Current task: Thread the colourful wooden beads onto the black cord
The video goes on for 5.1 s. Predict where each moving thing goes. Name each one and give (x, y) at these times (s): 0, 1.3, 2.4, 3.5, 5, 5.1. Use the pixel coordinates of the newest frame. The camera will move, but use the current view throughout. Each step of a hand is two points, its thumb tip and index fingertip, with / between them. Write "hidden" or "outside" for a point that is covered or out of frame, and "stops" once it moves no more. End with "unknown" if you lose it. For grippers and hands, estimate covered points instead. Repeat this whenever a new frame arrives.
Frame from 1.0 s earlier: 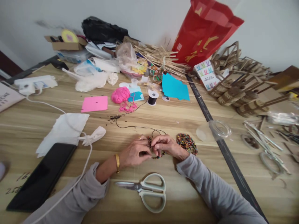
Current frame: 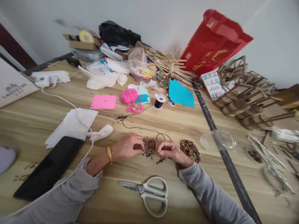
left hand: (143, 151)/(143, 152) (142, 148)/(143, 151) (150, 150)/(149, 149) stops

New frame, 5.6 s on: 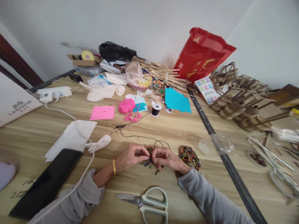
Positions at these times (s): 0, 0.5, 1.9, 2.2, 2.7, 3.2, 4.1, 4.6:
left hand: (149, 159)/(149, 158) (148, 158)/(149, 157) (150, 154)/(149, 152) (150, 153)/(150, 153) (153, 155)/(152, 155) (152, 151)/(149, 154) stops
right hand: (153, 162)/(154, 161) (152, 161)/(151, 159) (153, 156)/(151, 156) (154, 155)/(154, 158) (155, 157)/(154, 159) (153, 157)/(153, 155) (155, 156)/(153, 156) (156, 154)/(154, 155)

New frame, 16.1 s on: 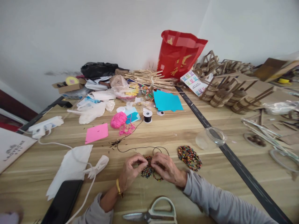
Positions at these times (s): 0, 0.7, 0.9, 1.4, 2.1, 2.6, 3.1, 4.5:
left hand: (147, 163)/(147, 166) (135, 170)/(139, 172) (136, 169)/(140, 172) (146, 162)/(146, 162) (150, 162)/(149, 161) stops

